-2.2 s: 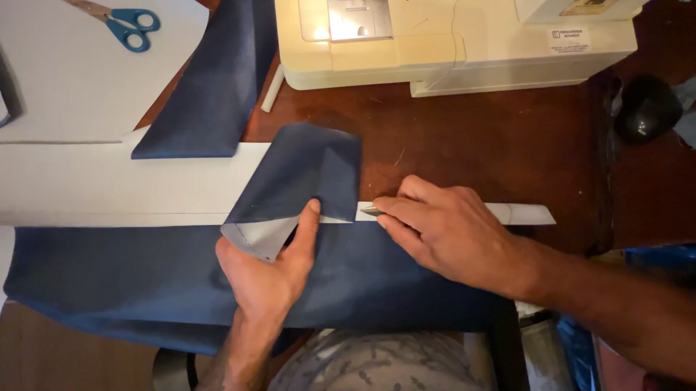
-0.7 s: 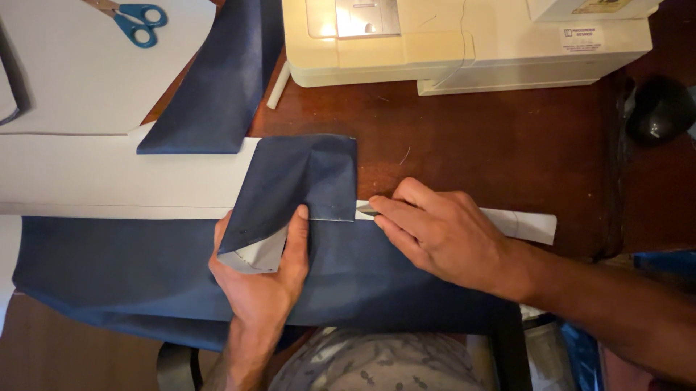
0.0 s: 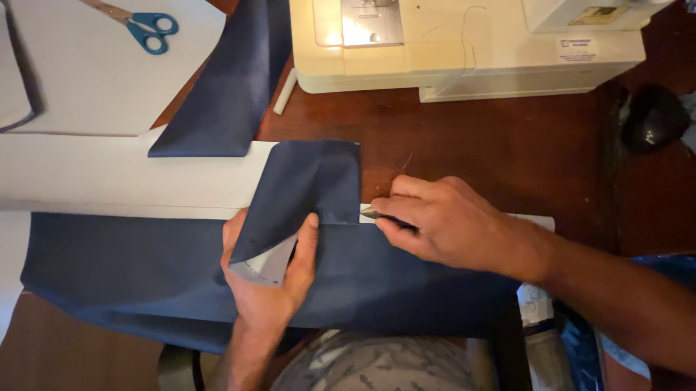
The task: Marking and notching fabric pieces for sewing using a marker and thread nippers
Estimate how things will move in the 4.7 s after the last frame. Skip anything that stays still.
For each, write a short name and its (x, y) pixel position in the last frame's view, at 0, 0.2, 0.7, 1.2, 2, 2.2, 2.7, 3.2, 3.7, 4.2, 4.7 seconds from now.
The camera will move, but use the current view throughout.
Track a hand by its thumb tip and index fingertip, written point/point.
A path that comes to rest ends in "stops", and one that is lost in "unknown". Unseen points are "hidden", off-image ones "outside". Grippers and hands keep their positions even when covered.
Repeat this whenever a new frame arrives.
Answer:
blue thread nippers: (389, 218) (395, 219) (399, 222) (397, 218) (397, 217) (397, 218) (395, 218) (393, 218) (384, 218) (385, 216) (373, 217)
navy fabric piece with white backing: (301, 195) (305, 195) (331, 190) (310, 185) (304, 186) (305, 187) (292, 186) (281, 191) (281, 191) (268, 189) (268, 191)
left hand: (309, 217)/(278, 207) (336, 227)/(264, 198) (350, 231)/(311, 196) (343, 202)/(307, 198) (330, 204)/(286, 200) (330, 206)/(292, 206) (310, 206)/(268, 202) (293, 208)/(276, 230) (296, 209)/(272, 208) (281, 211)/(240, 217) (275, 209)/(253, 226)
right hand: (380, 220)/(372, 210) (380, 218)/(373, 207) (380, 217)/(380, 211) (381, 214)/(380, 212) (383, 214)/(378, 209) (382, 213)/(378, 210) (382, 213)/(378, 206) (377, 222)/(372, 206) (366, 215)/(362, 205) (368, 214)/(364, 206) (359, 214)/(353, 205)

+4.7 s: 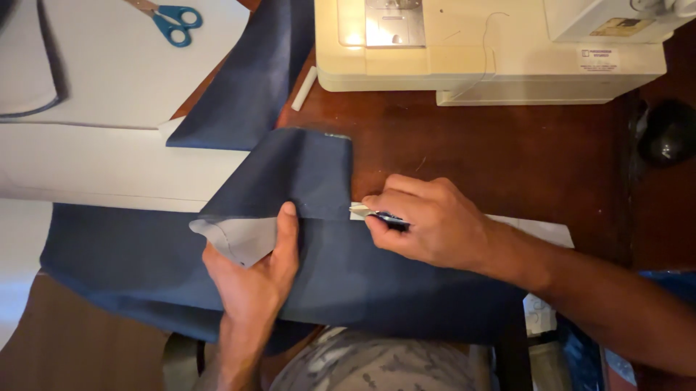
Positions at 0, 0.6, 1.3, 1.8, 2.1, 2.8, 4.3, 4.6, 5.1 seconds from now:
blue thread nippers: (385, 217) (388, 218) (390, 218) (476, 230) (440, 222) (442, 221) (427, 218) stops
navy fabric piece with white backing: (283, 187) (283, 187) (271, 182) (347, 168) (352, 168) (344, 176) (330, 180) stops
left hand: (289, 204)/(266, 220) (297, 214)/(273, 212) (274, 198)/(257, 195) (351, 197)/(343, 224) (393, 200)/(358, 205) (392, 197)/(355, 176) (374, 190)/(341, 173) (383, 205)/(346, 179) (379, 200)/(338, 173)
right hand: (371, 213)/(366, 204) (375, 214)/(369, 211) (376, 216)/(372, 204) (453, 232)/(451, 214) (423, 224)/(421, 214) (427, 218)/(421, 210) (412, 215)/(409, 209) stops

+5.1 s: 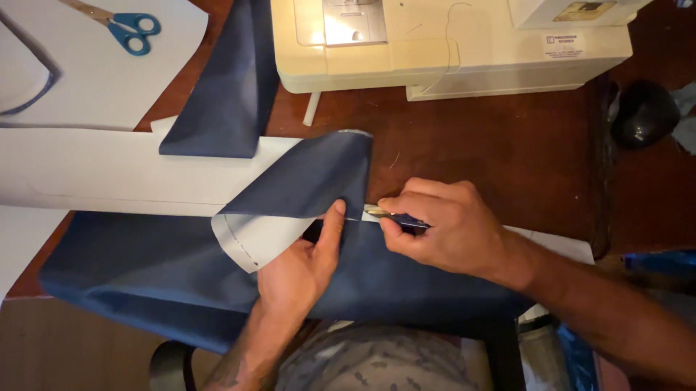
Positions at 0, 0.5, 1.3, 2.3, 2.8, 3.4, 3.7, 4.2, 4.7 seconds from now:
blue thread nippers: (401, 218) (398, 218) (390, 214) (382, 211) (371, 205) (374, 221) (373, 222) (372, 220) (362, 220)
navy fabric piece with white backing: (300, 190) (292, 188) (287, 187) (282, 182) (282, 183) (267, 188) (266, 189) (263, 185) (261, 186)
left hand: (350, 203)/(308, 178) (335, 205)/(298, 184) (330, 196)/(295, 173) (305, 171)/(285, 173) (312, 179)/(289, 193) (291, 193)/(288, 215) (293, 199)/(284, 209) (278, 199)/(292, 222) (275, 199)/(285, 216)
right hand: (386, 215)/(382, 210) (382, 214)/(378, 209) (379, 208)/(374, 202) (364, 209)/(359, 202) (356, 210)/(355, 202) (355, 217)/(350, 210) (355, 217)/(349, 211) (356, 217)/(347, 212) (348, 215)/(341, 212)

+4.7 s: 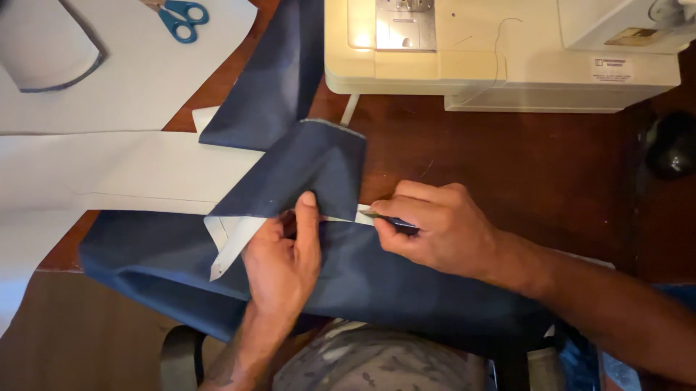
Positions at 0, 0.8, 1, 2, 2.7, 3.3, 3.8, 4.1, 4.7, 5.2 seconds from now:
blue thread nippers: (393, 220) (389, 222) (383, 220) (378, 218) (376, 231) (377, 219) (370, 223) (367, 224) (375, 217) (372, 218)
navy fabric piece with white backing: (295, 178) (284, 176) (278, 173) (273, 173) (278, 188) (259, 180) (255, 177) (251, 186) stops
left hand: (308, 192)/(314, 210) (288, 190)/(301, 199) (280, 189)/(291, 192) (266, 186)/(272, 182) (339, 223)/(293, 217) (322, 207)/(300, 247) (312, 206)/(302, 234) (313, 206)/(303, 237) (313, 206)/(306, 223) (312, 204)/(305, 220)
right hand: (378, 214)/(372, 211) (368, 217)/(365, 213) (367, 215)/(362, 214) (361, 214)/(358, 211) (359, 231)/(358, 219) (357, 225)/(366, 215) (354, 224)/(362, 219) (351, 223)/(359, 219) (355, 220)/(358, 212) (355, 218)/(360, 215)

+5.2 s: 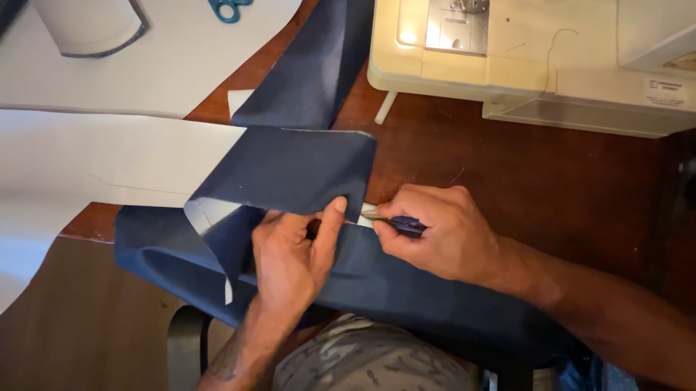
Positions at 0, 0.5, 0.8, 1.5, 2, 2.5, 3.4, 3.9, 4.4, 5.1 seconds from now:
blue thread nippers: (400, 222) (411, 202) (411, 193) (402, 210) (404, 194) (408, 197) (410, 194) (401, 184) (401, 190) (395, 181)
navy fabric piece with white backing: (284, 175) (284, 174) (282, 173) (284, 171) (280, 170) (280, 170) (270, 170) (266, 172) (265, 175) (254, 174)
left hand: (342, 201)/(332, 216) (339, 204)/(329, 222) (338, 203)/(321, 228) (342, 206)/(331, 223) (339, 206)/(323, 228) (340, 202)/(317, 239) (330, 198)/(320, 218) (329, 192)/(327, 219) (327, 192)/(327, 219) (304, 187)/(317, 218)
right hand: (382, 220)/(388, 217) (391, 206)/(389, 189) (396, 207)/(397, 195) (376, 222)/(374, 189) (381, 209)/(380, 195) (373, 208)/(380, 203) (374, 203)/(374, 201) (368, 191)/(369, 187) (368, 199)/(369, 198) (361, 190)/(362, 189)

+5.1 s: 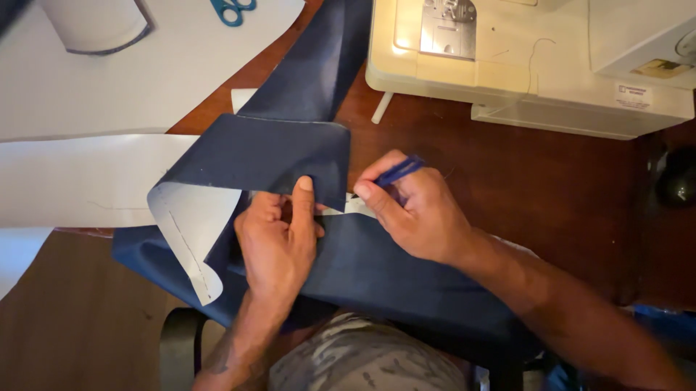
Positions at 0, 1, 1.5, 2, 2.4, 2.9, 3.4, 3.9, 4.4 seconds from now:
blue thread nippers: (393, 174) (391, 164) (378, 175) (378, 176) (378, 179) (358, 158) (361, 176) (360, 178) (363, 173)
navy fabric piece with white backing: (257, 166) (251, 163) (238, 161) (233, 160) (224, 163) (226, 164) (220, 163) (209, 163) (201, 168)
left hand: (305, 179)/(317, 211) (294, 176)/(304, 205) (287, 175)/(294, 211) (278, 179)/(290, 204) (263, 174)/(277, 188) (322, 190)/(297, 205) (298, 181)/(300, 213) (284, 181)/(290, 210) (280, 178)/(286, 209)
right hand: (361, 182)/(361, 182) (358, 178)/(358, 178) (347, 186)/(349, 186) (346, 189)/(346, 186) (346, 188)/(344, 190) (332, 177)/(332, 183) (330, 187)/(332, 188) (329, 193)/(329, 191) (327, 186)/(329, 185)

